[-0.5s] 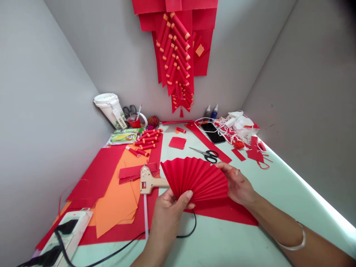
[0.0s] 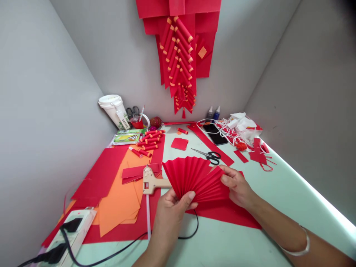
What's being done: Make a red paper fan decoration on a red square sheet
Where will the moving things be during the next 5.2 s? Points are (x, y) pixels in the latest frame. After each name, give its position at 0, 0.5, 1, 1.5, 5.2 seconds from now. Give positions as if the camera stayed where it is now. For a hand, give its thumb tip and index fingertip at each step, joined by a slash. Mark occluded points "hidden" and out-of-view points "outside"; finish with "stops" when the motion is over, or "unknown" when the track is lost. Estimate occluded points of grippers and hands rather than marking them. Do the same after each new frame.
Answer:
red pleated paper fan: (195, 179) (195, 179) (192, 179) (196, 181) (109, 158)
left hand: (197, 191)/(194, 191) (198, 192)/(193, 190) (197, 192)/(194, 189) (200, 193)/(197, 194) (131, 170)/(129, 177)
right hand: (220, 176)/(212, 174) (221, 176)/(213, 174) (216, 182)/(208, 176) (215, 182)/(208, 175) unknown

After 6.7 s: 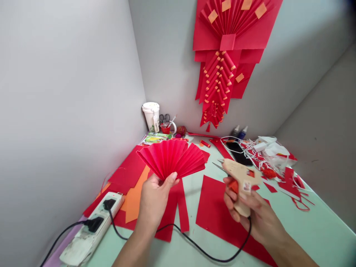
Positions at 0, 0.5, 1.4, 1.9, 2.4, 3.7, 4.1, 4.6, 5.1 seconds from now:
red pleated paper fan: (171, 158) (194, 170) (198, 175) stops
beige hot glue gun: (243, 181) (230, 197) (230, 200) (229, 200) (229, 199) (235, 195) (238, 194) (241, 191) (245, 189)
left hand: (176, 171)/(174, 178) (191, 182)/(190, 182) (195, 184)/(194, 183) (195, 185)/(194, 184) (195, 185)/(194, 184) (193, 185)/(190, 187) stops
right hand: (236, 190)/(225, 182) (222, 210)/(224, 221) (222, 214)/(217, 206) (222, 214)/(217, 211) (223, 214)/(215, 202) (225, 208)/(219, 203) (225, 205)/(229, 220) (228, 201)/(230, 213) (230, 198)/(232, 214)

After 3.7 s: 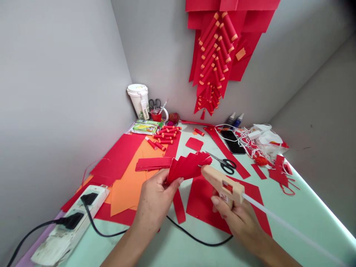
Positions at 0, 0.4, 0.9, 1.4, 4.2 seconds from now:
beige hot glue gun: (225, 186) (229, 185) (232, 183) (236, 181) hidden
right hand: (215, 199)/(209, 193) (215, 197)/(218, 210) (218, 192)/(219, 204) (220, 190)/(221, 205) unknown

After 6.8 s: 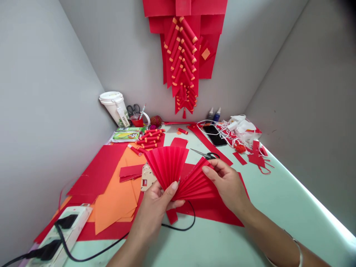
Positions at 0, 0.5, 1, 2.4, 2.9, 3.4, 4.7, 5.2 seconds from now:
red pleated paper fan: (184, 174) (183, 174) (185, 175) (187, 176) (187, 177) (186, 177) (188, 180) (188, 181)
left hand: (178, 181)/(179, 173) (180, 183)/(182, 178) (182, 184)/(183, 182) (185, 185)/(184, 184) (186, 186)/(184, 187) (185, 187)/(184, 188) stops
right hand: (203, 166)/(202, 168) (202, 166)/(202, 169) (202, 167)/(202, 171) (201, 167)/(201, 172) (200, 168)/(201, 173) (200, 169)/(200, 174) (199, 171)/(199, 174) (198, 172)/(198, 175)

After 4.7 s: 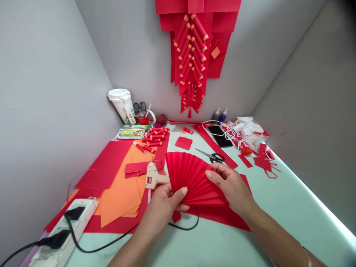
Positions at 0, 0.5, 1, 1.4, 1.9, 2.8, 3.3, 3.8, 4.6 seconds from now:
red pleated paper fan: (193, 179) (193, 180) (194, 180) (194, 180) (194, 181) (208, 197) (208, 200) (197, 198) (180, 194)
left hand: (190, 186)/(189, 187) (190, 187)/(190, 189) (190, 187)/(190, 189) (189, 186)/(191, 186) (190, 187)/(195, 187) (193, 196)/(198, 202) (197, 201)/(198, 205) unknown
right hand: (206, 170)/(205, 174) (205, 172)/(204, 175) (208, 173)/(205, 175) (207, 172)/(205, 172) (207, 173)/(207, 169) (214, 177)/(209, 175) (213, 186)/(208, 182) (189, 170)/(191, 172) (181, 173)/(183, 174)

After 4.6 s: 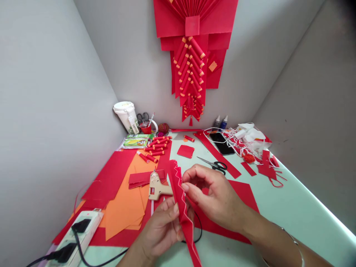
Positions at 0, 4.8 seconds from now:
red pleated paper fan: (182, 208) (162, 167)
left hand: (180, 204)/(182, 215) (161, 183)/(164, 185)
right hand: (183, 187)/(185, 188) (182, 177)/(180, 178)

